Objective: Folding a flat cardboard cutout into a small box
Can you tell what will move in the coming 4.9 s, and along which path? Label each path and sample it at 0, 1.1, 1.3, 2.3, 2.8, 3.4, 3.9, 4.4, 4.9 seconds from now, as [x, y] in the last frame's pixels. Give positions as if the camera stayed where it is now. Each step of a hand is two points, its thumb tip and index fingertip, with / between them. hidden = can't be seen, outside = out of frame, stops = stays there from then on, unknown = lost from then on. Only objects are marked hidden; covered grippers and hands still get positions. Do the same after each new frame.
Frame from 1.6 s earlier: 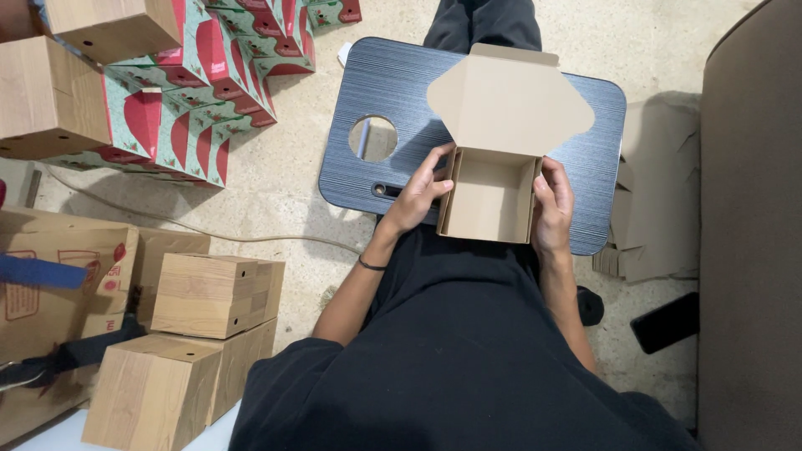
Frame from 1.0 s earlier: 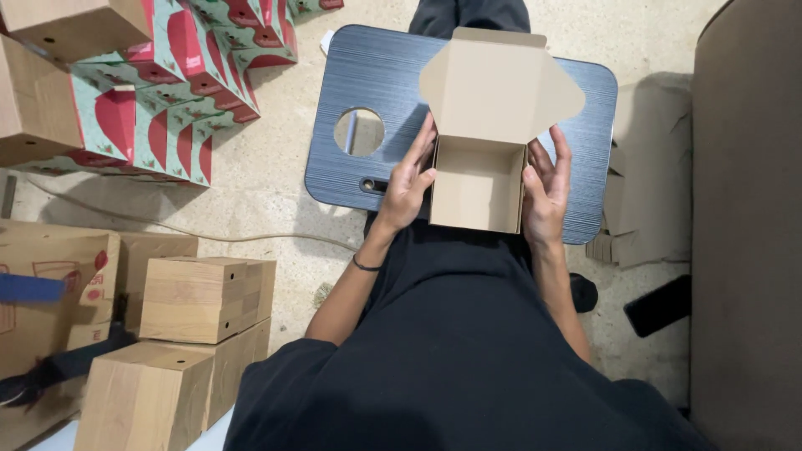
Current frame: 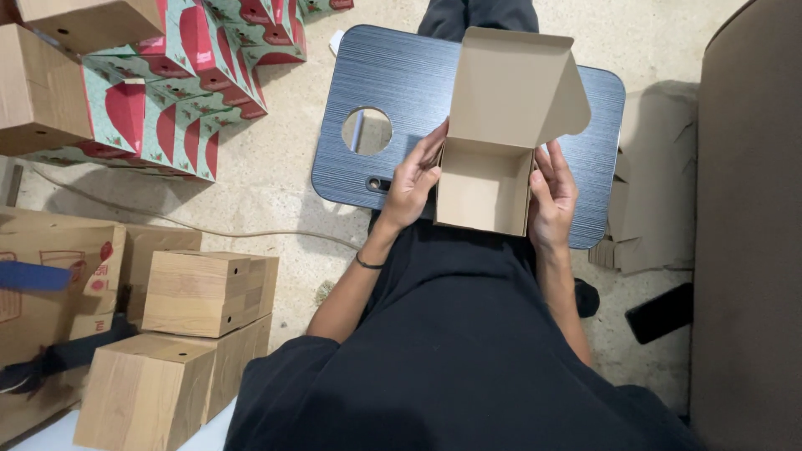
left hand: [439, 169]/[446, 124] [448, 167]/[445, 130] [456, 173]/[447, 130] [445, 170]/[442, 125] [447, 170]/[444, 129] [451, 170]/[451, 136] [447, 170]/[450, 143] [445, 170]/[450, 150] [448, 169]/[450, 151]
right hand: [537, 177]/[555, 144] [533, 169]/[547, 145] [529, 172]/[547, 144] [532, 176]/[558, 145] [531, 178]/[558, 146] [533, 176]/[553, 156] [533, 179]/[551, 161] [537, 174]/[554, 167] [544, 173]/[551, 170]

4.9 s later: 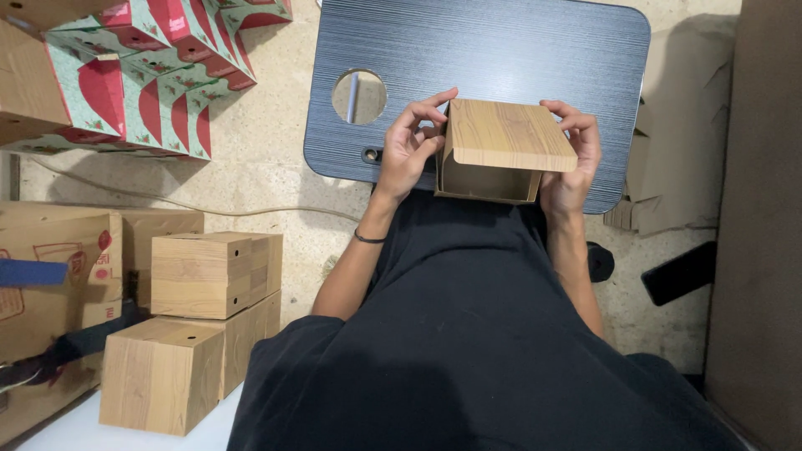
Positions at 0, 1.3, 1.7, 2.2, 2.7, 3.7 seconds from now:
small wood-patterned cardboard box: [499, 148] [501, 153] [500, 154] [506, 157] [497, 145] [495, 125]
left hand: [446, 136]/[448, 117] [446, 133]/[458, 105] [450, 140]/[457, 109] [456, 198]/[461, 156] [445, 172]/[453, 165] [446, 170]/[452, 170]
right hand: [553, 135]/[562, 131] [556, 134]/[552, 123] [557, 133]/[553, 125] [563, 174]/[566, 139] [519, 185]/[527, 166] [526, 173]/[527, 168]

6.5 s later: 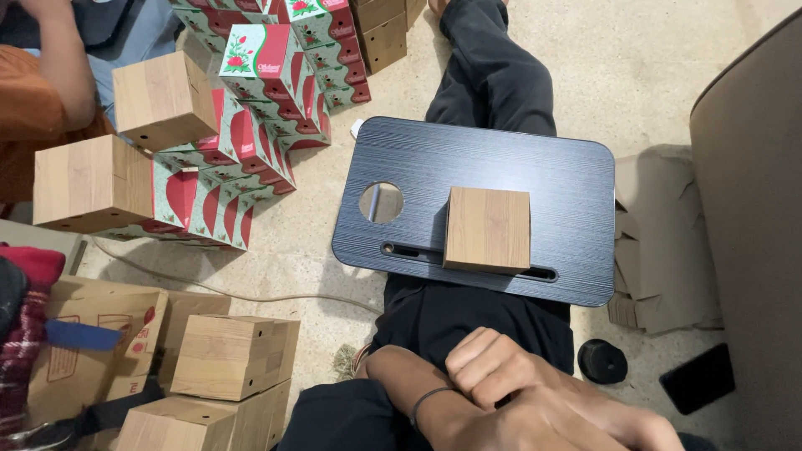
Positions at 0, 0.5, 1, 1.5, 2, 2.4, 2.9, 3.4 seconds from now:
right hand: [506, 408]/[505, 403] [496, 411]/[504, 404] [506, 386]/[510, 386] [518, 322]/[531, 335] [684, 289]/[710, 296] [677, 321]/[719, 345] [674, 328]/[718, 351] [680, 327]/[712, 349]

